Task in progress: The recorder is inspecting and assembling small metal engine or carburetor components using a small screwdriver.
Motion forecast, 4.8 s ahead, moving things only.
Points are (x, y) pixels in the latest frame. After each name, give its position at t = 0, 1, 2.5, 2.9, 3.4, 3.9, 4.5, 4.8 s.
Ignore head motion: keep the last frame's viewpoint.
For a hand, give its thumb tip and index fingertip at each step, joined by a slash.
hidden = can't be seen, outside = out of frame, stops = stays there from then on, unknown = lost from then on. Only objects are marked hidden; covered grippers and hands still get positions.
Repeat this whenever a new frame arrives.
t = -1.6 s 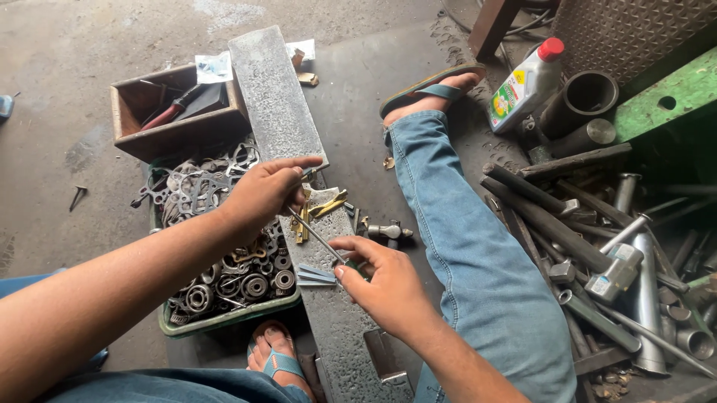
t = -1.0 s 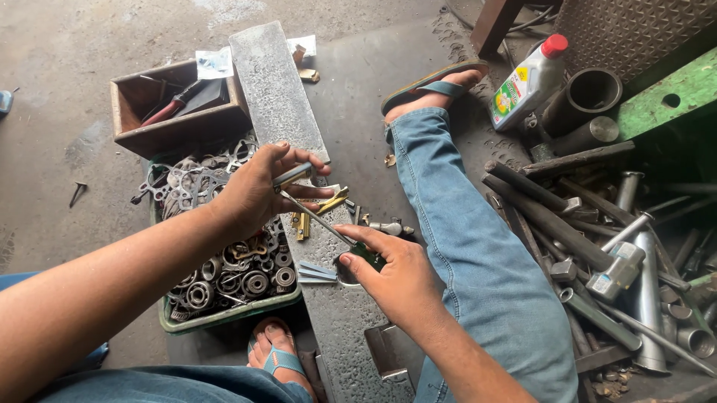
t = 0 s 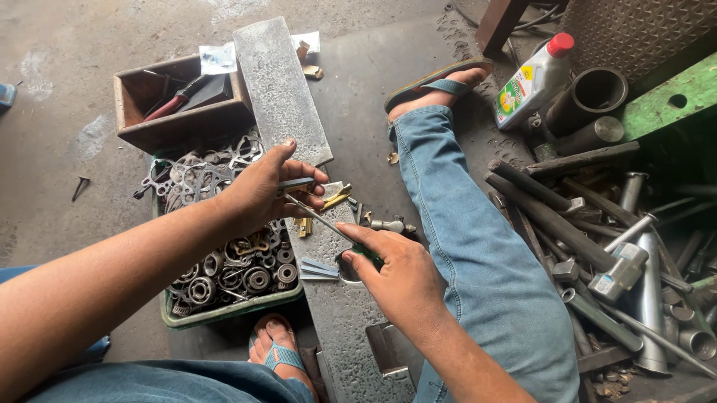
green-handled screwdriver: (339, 233) (338, 233) (338, 255) (332, 265) (336, 255) (333, 262) (361, 227) (358, 227)
small blue-grey metal bar component: (296, 182) (295, 186) (297, 205) (293, 216) (296, 205) (297, 201) (295, 181) (291, 184)
left hand: (291, 143)/(324, 182) (290, 143)/(322, 184) (300, 166)/(313, 205) (298, 176)/(308, 218) (297, 157)/(313, 208) (294, 156)/(311, 204) (290, 153)/(314, 174) (284, 140)/(313, 178)
right hand: (343, 258)/(339, 224) (341, 258)/(337, 226) (340, 275)/(337, 246) (335, 286)/(327, 263) (340, 277)/(334, 245) (332, 283)/(327, 255) (369, 245)/(366, 232) (363, 249)/(366, 229)

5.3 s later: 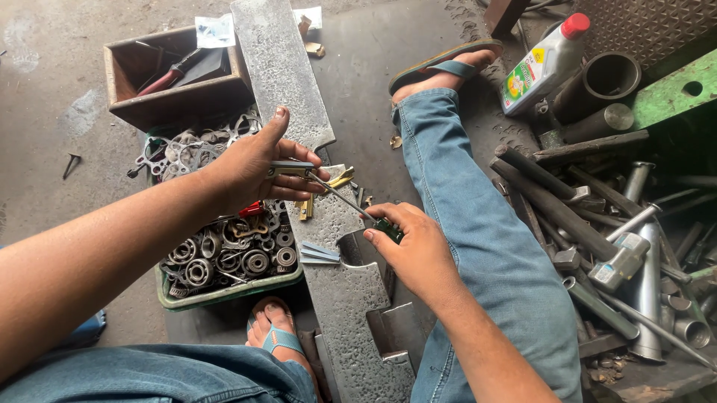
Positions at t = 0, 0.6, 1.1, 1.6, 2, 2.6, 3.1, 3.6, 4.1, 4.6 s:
green-handled screwdriver: (362, 212) (358, 213) (355, 222) (352, 228) (353, 227) (354, 229) (350, 231) (352, 233) (353, 233) (352, 227)
small blue-grey metal bar component: (291, 167) (298, 174) (304, 172) (304, 173) (297, 167) (306, 171) (308, 172) (308, 171) (306, 168) (300, 164)
left hand: (280, 108)/(314, 163) (303, 125)/(314, 177) (315, 131)/(312, 181) (314, 131)/(311, 179) (293, 112)/(319, 167) (317, 136)/(319, 179) (318, 138)/(319, 181) (318, 138)/(320, 181) (316, 132)/(321, 174) (303, 118)/(323, 170)
right hand: (365, 235)/(370, 216) (365, 235)/(366, 212) (355, 242)/(356, 216) (354, 243)/(341, 232) (358, 232)/(337, 230) (359, 236)/(339, 226) (358, 234)/(336, 227) (359, 232)/(336, 229) (363, 228)/(334, 228) (358, 232)/(337, 223)

